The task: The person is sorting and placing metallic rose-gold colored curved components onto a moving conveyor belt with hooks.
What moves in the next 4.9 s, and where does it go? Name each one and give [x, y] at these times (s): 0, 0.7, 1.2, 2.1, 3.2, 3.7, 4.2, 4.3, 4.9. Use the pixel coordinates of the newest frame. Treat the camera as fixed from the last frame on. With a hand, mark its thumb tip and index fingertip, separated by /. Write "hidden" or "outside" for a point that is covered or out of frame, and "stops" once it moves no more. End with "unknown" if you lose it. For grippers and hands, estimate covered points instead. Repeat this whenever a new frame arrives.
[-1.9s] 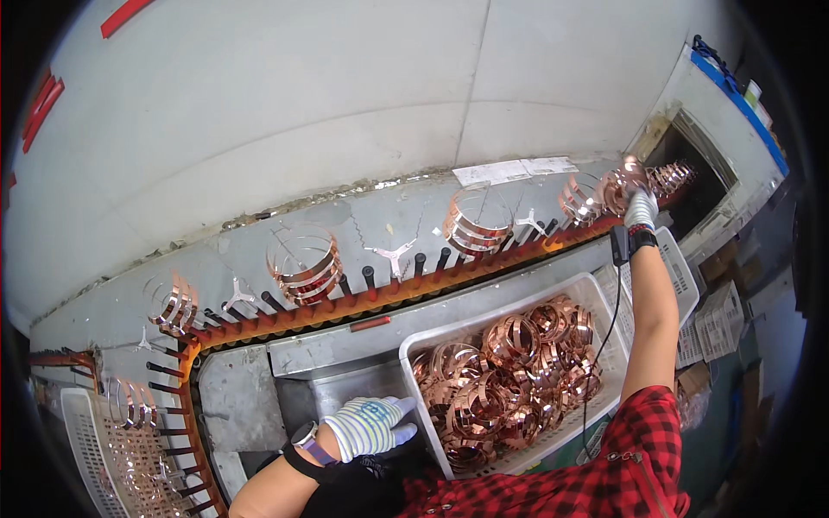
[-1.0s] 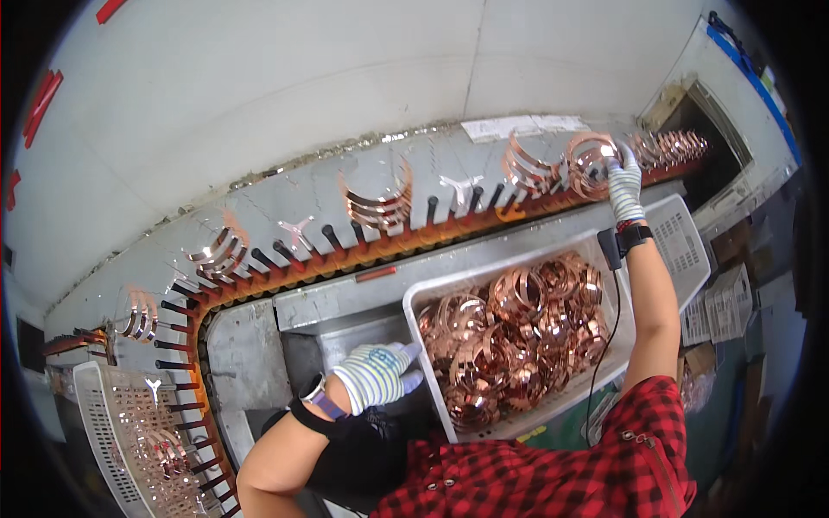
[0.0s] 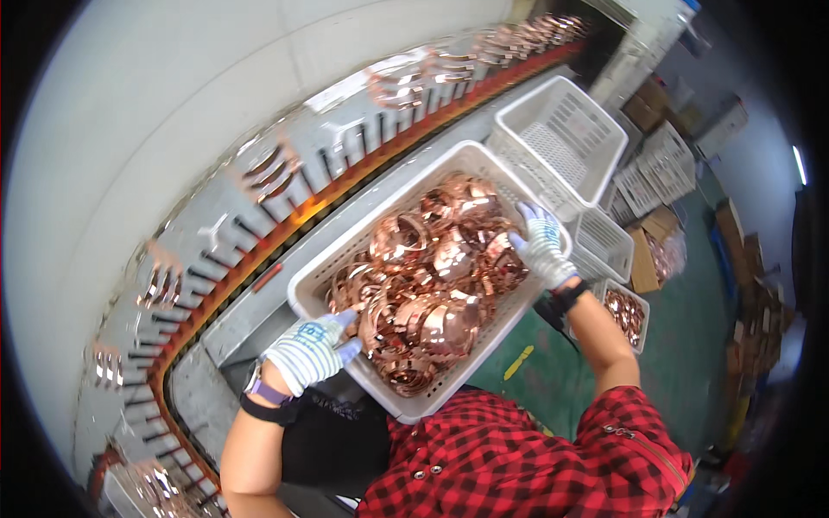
left hand: [355, 347]/[347, 313] [372, 323]/[360, 289] [433, 287]/[406, 243] [719, 157]/[657, 129] [736, 135]/[697, 114] [730, 143]/[691, 120] [707, 147]/[667, 130] [715, 142]/[679, 123] [681, 125]/[631, 116]
right hand: [509, 240]/[517, 209] [527, 226]/[538, 214] [576, 183]/[586, 187] [642, 42]/[627, 33] outside outside outside outside outside/[552, 7]

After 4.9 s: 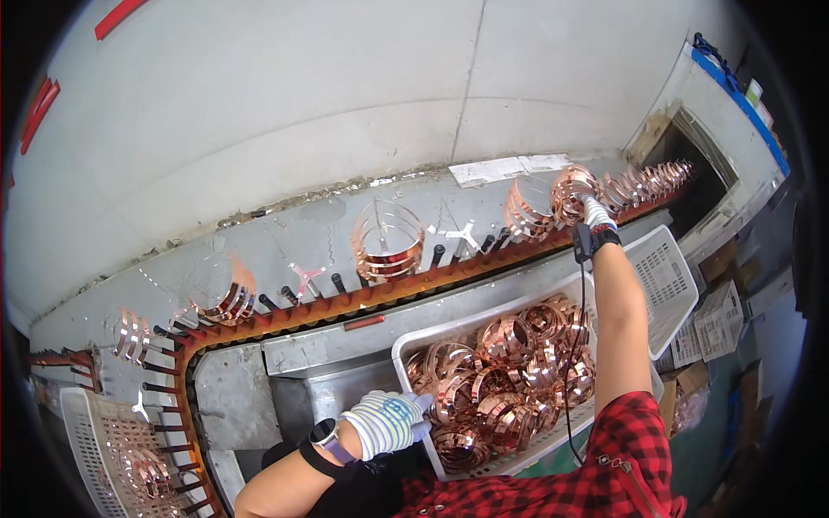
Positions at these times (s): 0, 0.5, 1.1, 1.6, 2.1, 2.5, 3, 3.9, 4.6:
bunch of rose-gold curved bands: [575, 194] [611, 181] [617, 187] [598, 192] [582, 343] [593, 390] [593, 390] [593, 390] hidden
left hand: [424, 426]/[418, 399] [429, 422]/[420, 396] [417, 422]/[410, 396] [419, 425]/[414, 397] [425, 443]/[425, 413] [456, 444]/[455, 412] [495, 443]/[505, 406] outside/[501, 484] outside/[485, 506]
right hand: [570, 193]/[566, 197] [621, 178]/[622, 165] [614, 185]/[611, 187] [609, 188]/[614, 177] [605, 328]/[604, 312] [621, 338]/[632, 327] [638, 330]/[644, 328] [691, 331]/[695, 327] [514, 84]/[505, 130]

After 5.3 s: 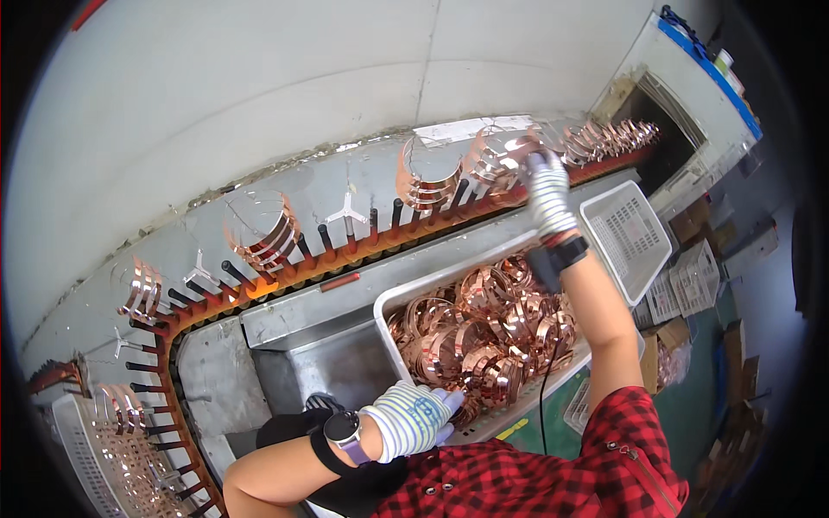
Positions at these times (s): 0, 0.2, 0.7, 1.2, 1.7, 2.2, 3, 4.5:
bunch of rose-gold curved bands: [513, 168] [495, 166] [488, 159] [501, 157] [566, 137] [525, 156] [541, 254] hidden
left hand: [447, 424]/[451, 393] [442, 424]/[449, 393] [431, 417]/[432, 390] [424, 414]/[425, 387] [417, 407]/[418, 380] [410, 399]/[408, 370] [425, 405]/[421, 375] [541, 356]/[528, 333]
right hand: [523, 153]/[517, 141] [501, 160]/[494, 155] [511, 143]/[499, 123] [526, 166]/[525, 151] [577, 128]/[577, 120] [550, 159]/[551, 148] [553, 239]/[548, 238] [572, 159]/[564, 167]

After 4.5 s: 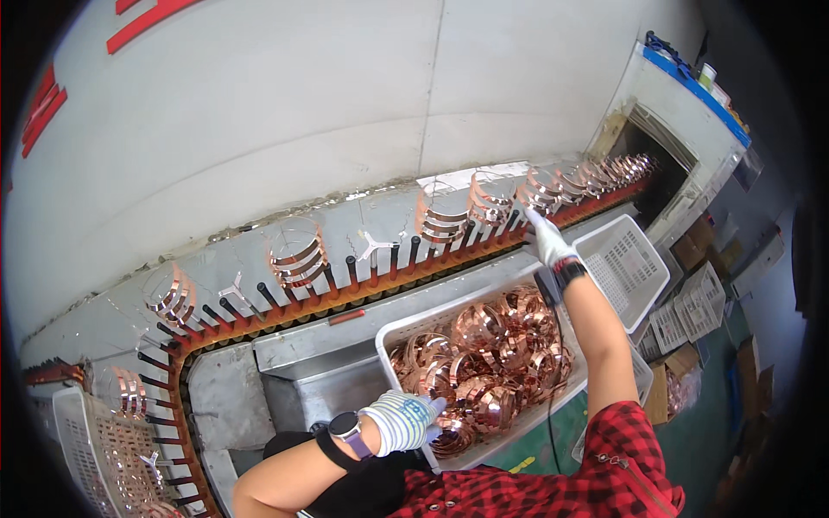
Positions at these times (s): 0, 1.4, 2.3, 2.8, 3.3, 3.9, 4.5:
bunch of rose-gold curved bands: hidden [562, 187] [593, 179] [627, 173] [635, 182] [618, 171] [652, 261]
left hand: [438, 429]/[437, 404] [527, 381]/[522, 358] [545, 349]/[533, 331] [572, 337]/[562, 320] [563, 331]/[553, 317] [576, 326]/[562, 313] [624, 305]/[614, 292]
right hand: [530, 211]/[529, 217] [573, 197]/[571, 184] [595, 171]/[591, 171] [640, 170]/[641, 163] [639, 187]/[634, 186] [631, 174]/[631, 161] [658, 249]/[650, 246]

